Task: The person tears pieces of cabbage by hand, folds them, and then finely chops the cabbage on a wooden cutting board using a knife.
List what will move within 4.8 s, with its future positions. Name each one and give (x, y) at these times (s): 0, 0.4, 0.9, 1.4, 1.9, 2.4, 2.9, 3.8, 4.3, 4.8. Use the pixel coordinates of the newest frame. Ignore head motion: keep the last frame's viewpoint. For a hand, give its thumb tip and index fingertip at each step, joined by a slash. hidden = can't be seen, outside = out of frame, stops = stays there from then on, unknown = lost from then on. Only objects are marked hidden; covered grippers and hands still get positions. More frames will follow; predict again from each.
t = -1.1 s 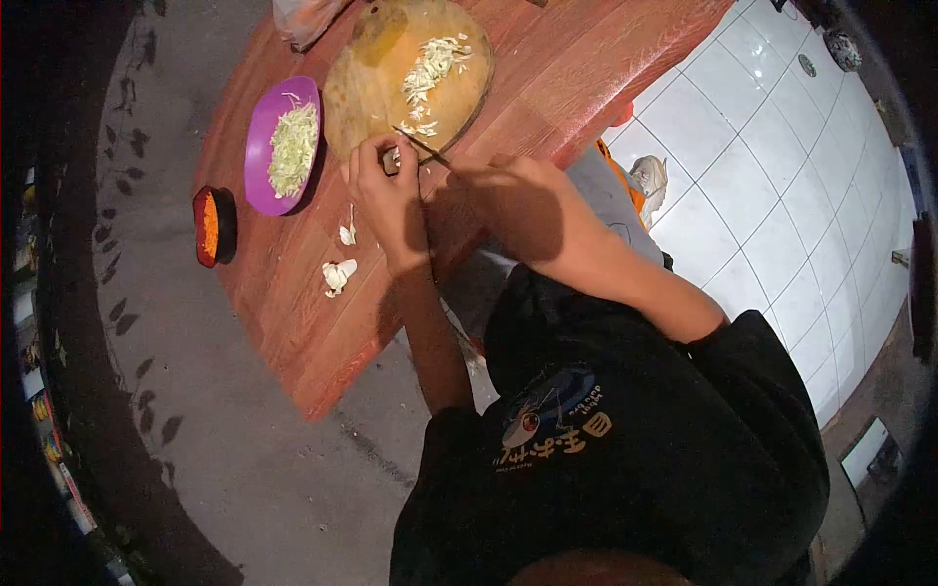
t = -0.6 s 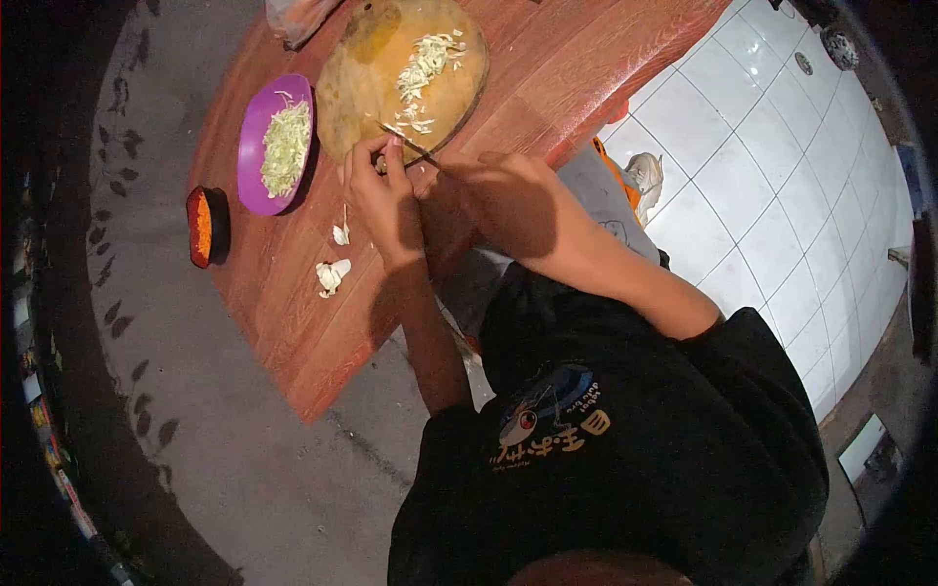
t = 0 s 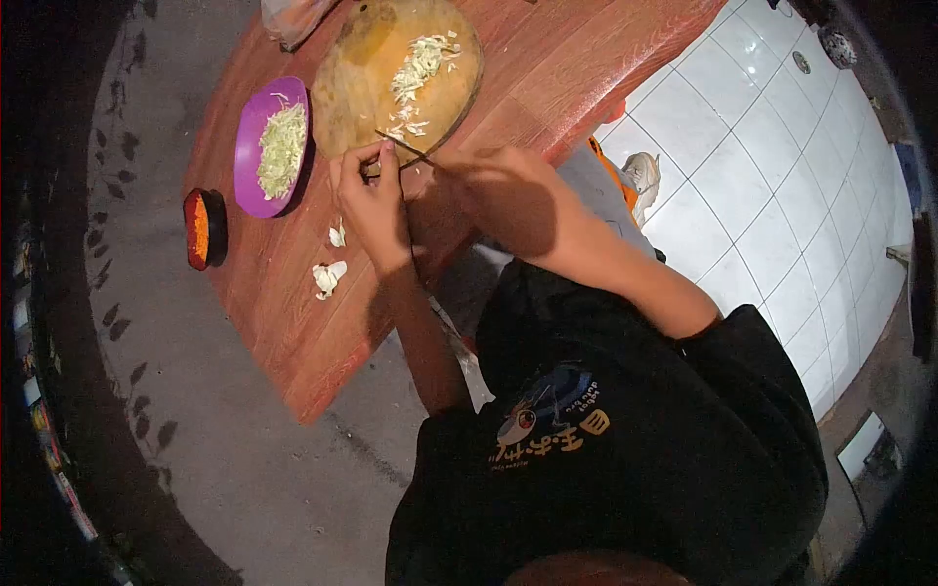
kitchen knife with metal handle: (432, 163) (426, 168) (429, 169) (423, 173) (438, 169) (414, 170) (424, 175) (428, 160) (440, 148) (426, 146)
small pale cabbage piece: (390, 139) (389, 142) (385, 140) (384, 143) (383, 144) hidden hidden (377, 147) (374, 147) (369, 144)
left hand: (387, 145)/(379, 150) (387, 148)/(380, 151) (384, 151)/(377, 151) (384, 152)/(379, 151) (383, 153)/(375, 150) (381, 154)/(377, 151) (382, 154)/(376, 152) (377, 152)/(373, 152) (346, 167)/(347, 154) (361, 151)/(348, 128)
right hand: (459, 221)/(439, 196) (456, 230)/(438, 210) (457, 227)/(432, 198) (442, 234)/(430, 212) (462, 226)/(455, 187) (435, 218)/(427, 189) (457, 221)/(451, 189) (458, 182)/(447, 164) (473, 169)/(470, 148) (468, 174)/(470, 158)

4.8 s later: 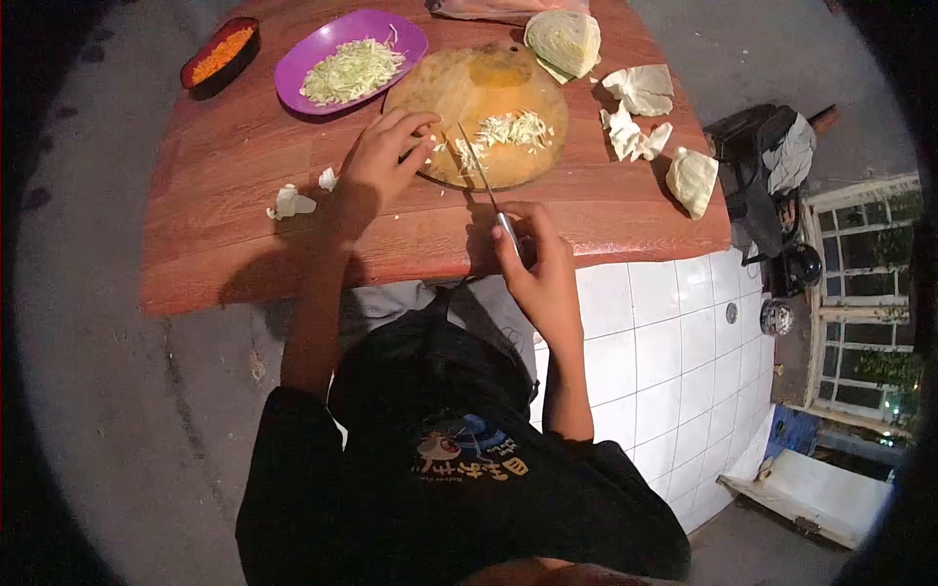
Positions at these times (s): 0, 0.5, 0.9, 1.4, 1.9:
kitchen knife with metal handle: (488, 189) (485, 196) (520, 190) (528, 195) (530, 199)
left hand: (428, 142)/(436, 118) (436, 138)/(435, 129) (460, 123)/(463, 121) (467, 121)/(453, 130) (477, 120)/(466, 124)
right hand: (498, 233)/(506, 223) (498, 237)/(502, 223) (527, 239)/(529, 226) (537, 244)/(540, 230) (537, 246)/(541, 232)

